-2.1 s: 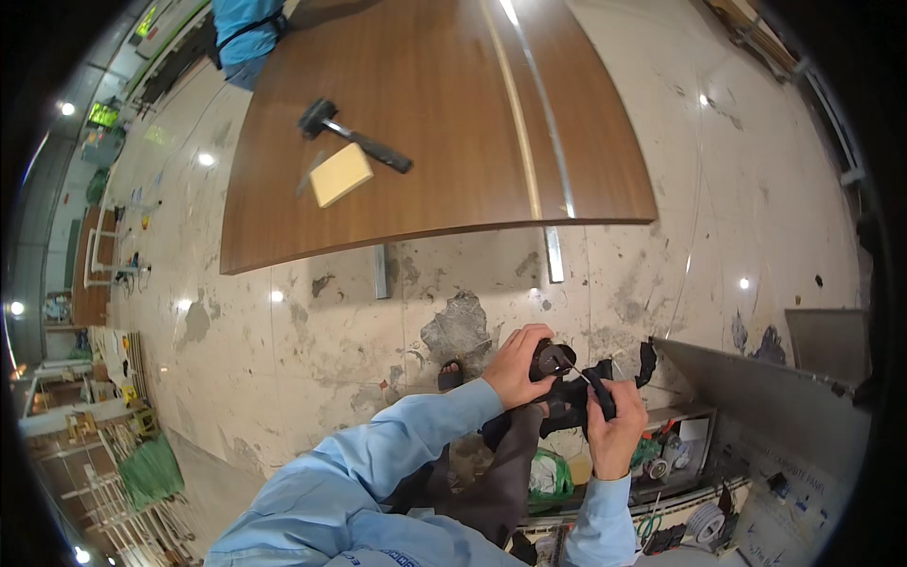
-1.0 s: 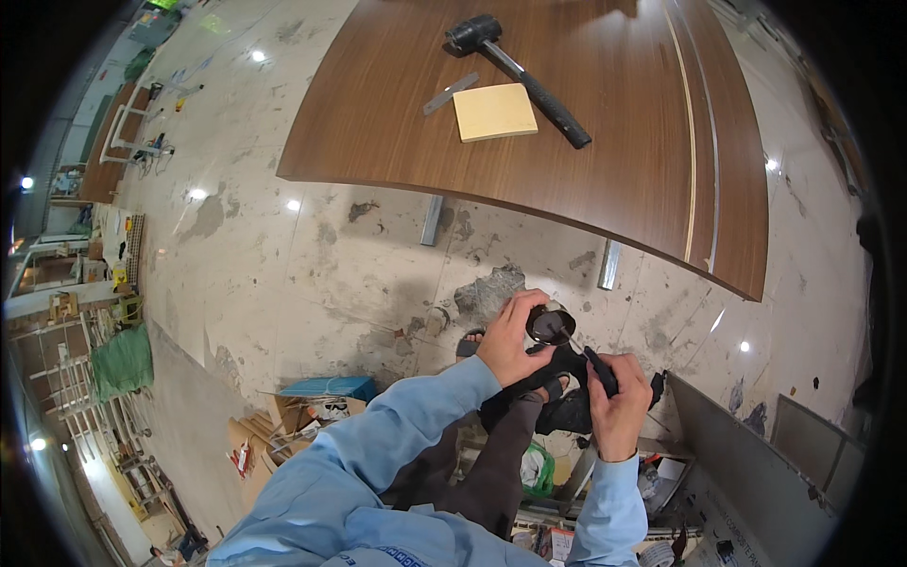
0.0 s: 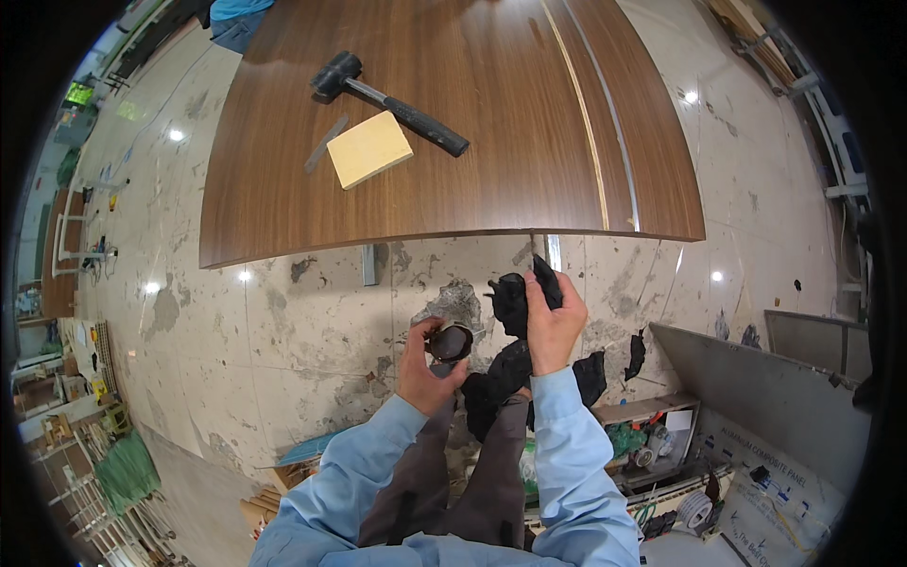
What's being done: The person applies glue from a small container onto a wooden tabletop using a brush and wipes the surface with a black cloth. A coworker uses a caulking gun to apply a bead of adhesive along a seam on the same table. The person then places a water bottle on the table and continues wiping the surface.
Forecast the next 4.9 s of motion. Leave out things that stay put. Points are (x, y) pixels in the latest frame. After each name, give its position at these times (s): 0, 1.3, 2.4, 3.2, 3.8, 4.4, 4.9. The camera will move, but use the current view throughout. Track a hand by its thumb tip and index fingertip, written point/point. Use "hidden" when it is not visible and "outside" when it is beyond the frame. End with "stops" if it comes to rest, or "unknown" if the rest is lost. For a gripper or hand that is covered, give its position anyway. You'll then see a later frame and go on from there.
small cup of dark glue: (449, 344) (447, 351) (462, 348) (459, 360) (364, 373) (344, 377) (339, 377)
thin brush: (533, 255) (526, 257) (597, 255) (545, 255) (376, 255) (326, 266) (303, 262)
black cloth: (516, 299) (511, 299) (572, 298) (535, 304) (366, 318) (333, 302) (312, 305)
left hand: (465, 362)/(437, 320) (463, 367)/(437, 326) (476, 368)/(454, 326) (477, 377)/(450, 339) (385, 381)/(349, 358) (362, 386)/(329, 365) (359, 386)/(325, 365)
right hand: (526, 275)/(534, 271) (523, 275)/(527, 272) (591, 274)/(592, 275) (544, 286)/(549, 286) (378, 278)/(387, 275) (331, 287)/(340, 285) (307, 283)/(318, 281)

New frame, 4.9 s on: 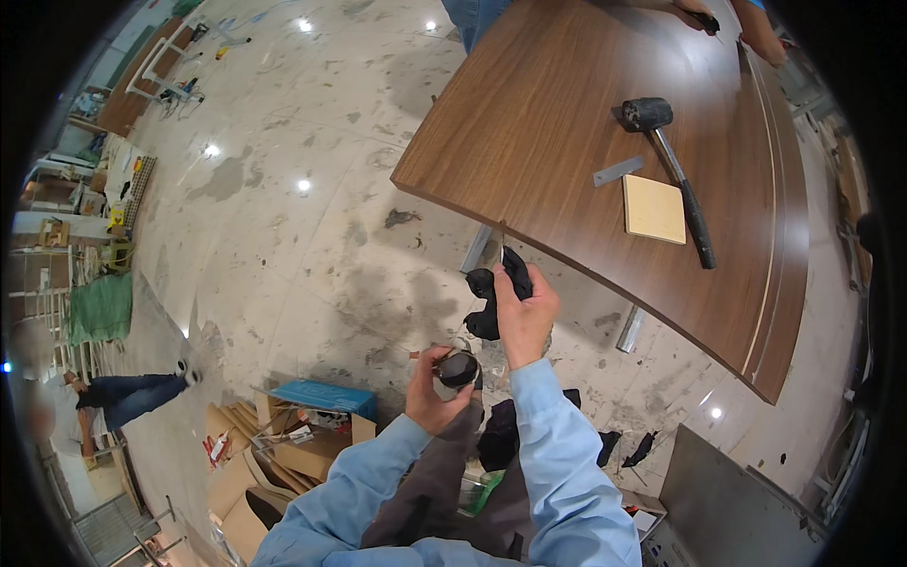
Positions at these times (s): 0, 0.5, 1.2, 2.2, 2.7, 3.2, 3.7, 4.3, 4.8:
small cup of dark glue: (455, 370) (455, 369) (438, 368) (439, 368) (458, 372) (476, 380) stops
thin brush: (503, 247) (519, 251) (445, 225) (483, 245) (552, 283) (577, 294) (576, 291) (577, 290) (607, 292)
black cloth: (489, 295) (502, 296) (434, 274) (458, 293) (527, 314) (548, 321) (550, 319) (549, 323) (576, 322)
left hand: (468, 387)/(449, 352) (468, 385)/(445, 351) (451, 384)/(425, 350) (452, 383)/(427, 348) (472, 387)/(454, 354) (487, 396)/(472, 361) stops
right hand: (500, 271)/(505, 274) (512, 268)/(515, 272) (443, 240)/(448, 244) (474, 265)/(475, 267) (546, 299)/(550, 301) (572, 309)/(572, 314) (568, 308)/(572, 314) (569, 309)/(574, 314) (596, 310)/(604, 313)

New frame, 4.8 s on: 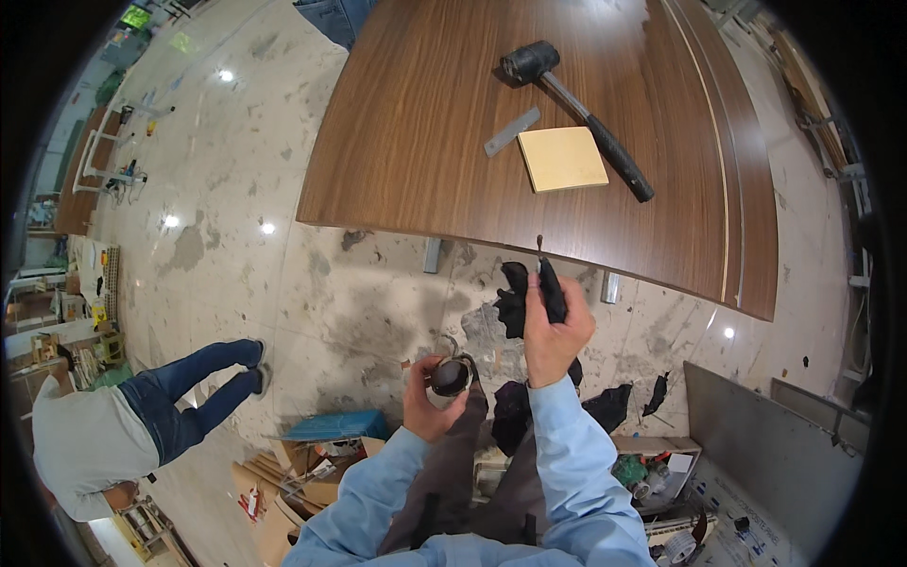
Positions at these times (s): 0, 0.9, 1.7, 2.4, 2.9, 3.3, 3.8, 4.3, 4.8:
small cup of dark glue: (449, 378) (439, 378) (476, 389) (485, 398) (488, 402) (543, 402) (688, 418) (789, 325) (818, 219)
thin brush: (540, 259) (570, 297) (696, 291) (705, 284) (569, 324) (664, 410) (712, 417) (801, 328) (829, 280)
black cloth: (516, 299) (509, 324) (668, 299) (656, 327) (592, 312) (642, 421) (691, 433) (786, 351) (816, 294)
left hand: (462, 393)/(437, 360) (456, 393)/(431, 356) (488, 406)/(474, 365) (494, 415)/(483, 373) (497, 420)/(489, 379) (546, 419)/(548, 380) (683, 434)/(697, 395) (787, 342)/(793, 306) (820, 235)/(815, 204)
right hand: (533, 281)/(542, 281) (555, 309)/(566, 304) (674, 285)/(674, 288) (690, 295)/(705, 302) (580, 345)/(597, 330) (657, 415)/(658, 409) (708, 428)/(705, 424) (801, 335)/(801, 331) (827, 287)/(826, 284)

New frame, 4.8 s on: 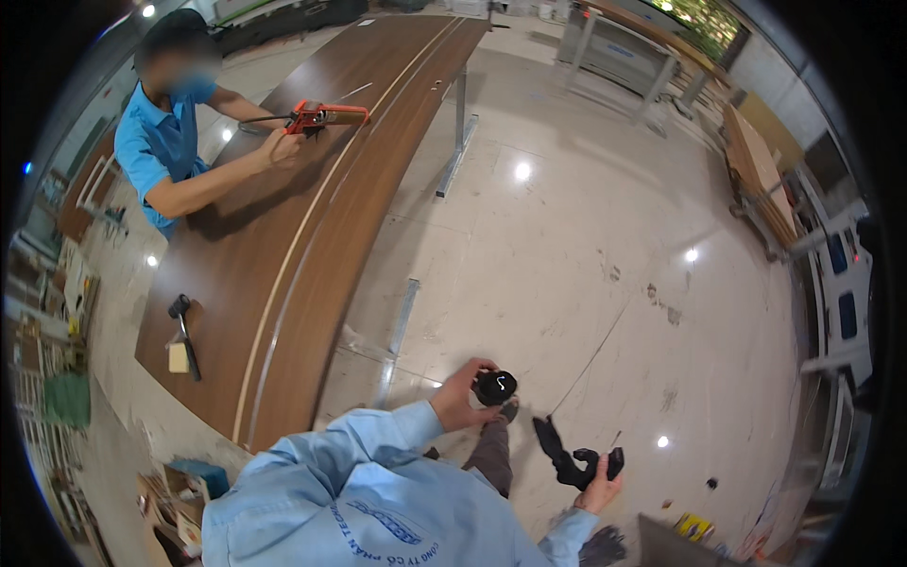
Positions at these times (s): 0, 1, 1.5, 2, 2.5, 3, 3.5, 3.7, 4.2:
small cup of dark glue: (493, 387) (459, 264) (461, 276) (462, 277) (463, 278) (441, 262) (442, 234) stops
thin brush: (615, 444) (486, 191) (416, 193) (412, 199) (413, 197) (446, 206) (444, 210) stops
black cloth: (572, 464) (510, 212) (429, 211) (431, 213) (428, 216) (446, 205) (443, 219) (437, 216) (454, 209)
left hand: (495, 408)/(493, 366) (476, 265)/(445, 256) (477, 271)/(445, 276) unknown
right hand: (601, 455)/(611, 449) (500, 196)/(501, 200) (425, 194)/(430, 195) (421, 200)/(426, 202) (421, 201)/(426, 202) (457, 197)/(451, 193) (457, 216)/(444, 213) (460, 208)/(447, 205) (458, 204)/(452, 201)

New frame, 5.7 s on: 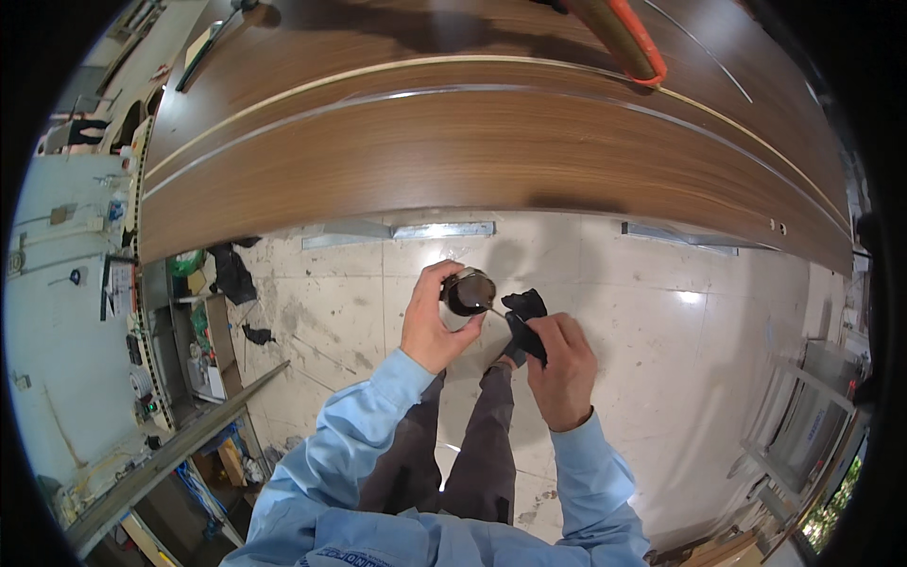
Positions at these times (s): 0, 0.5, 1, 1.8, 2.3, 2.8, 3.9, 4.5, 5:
small cup of dark glue: (468, 295) (444, 315) (447, 326) (448, 328) (448, 330) (447, 330) (445, 335) (441, 362) (449, 355)
thin brush: (499, 315) (562, 232) (542, 229) (548, 231) (562, 232) (520, 230) (583, 166) (633, 210) (662, 241)
black cloth: (526, 325) (533, 278) (526, 268) (523, 281) (527, 290) (505, 278) (557, 252) (511, 262) (634, 277)
left hand: (476, 314)/(457, 267) (451, 334)/(433, 293) (455, 345)/(438, 303) (457, 348)/(440, 306) (457, 348)/(441, 305) (460, 349)/(442, 306) (456, 352)/(437, 310) (450, 382)/(435, 340) (457, 377)/(449, 334)
right hand: (536, 354)/(535, 329) (558, 247)/(564, 248) (546, 249)/(551, 252) (550, 255)/(553, 259) (556, 258)/(560, 261) (534, 258)/(541, 258) (611, 214)/(619, 192) (544, 273)/(550, 255) (656, 261)/(659, 263)

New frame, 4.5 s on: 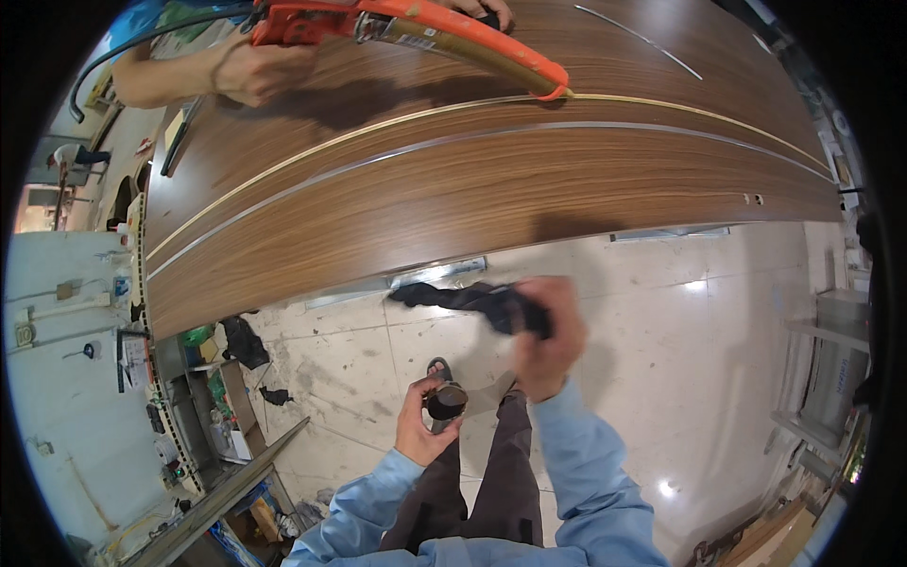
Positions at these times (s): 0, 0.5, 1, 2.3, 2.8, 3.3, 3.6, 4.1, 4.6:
small cup of dark glue: (445, 403) (452, 395) (477, 398) (482, 400) (487, 394) (495, 393) (501, 390) (516, 387) (522, 387)
thin brush: (599, 224) (637, 247) (579, 249) (628, 251) (675, 247) (668, 246) (671, 242) (697, 240) (701, 238)
black cloth: (485, 303) (615, 288) (579, 287) (602, 298) (650, 286) (643, 288) (644, 294) (674, 281) (669, 293)
left hand: (457, 419)/(436, 383) (462, 415)/(448, 375) (485, 417)/(476, 375) (489, 417)/(482, 376) (493, 415)/(487, 373) (500, 413)/(494, 370) (509, 411)/(500, 368) (523, 407)/(520, 365) (531, 405)/(527, 363)
right hand: (518, 307)/(519, 290) (634, 267)/(638, 268) (593, 271)/(600, 268) (630, 269)/(635, 267) (668, 266)/(675, 264) (664, 265)/(672, 262) (671, 264)/(681, 256) (688, 262)/(696, 255) (702, 256)/(709, 248)

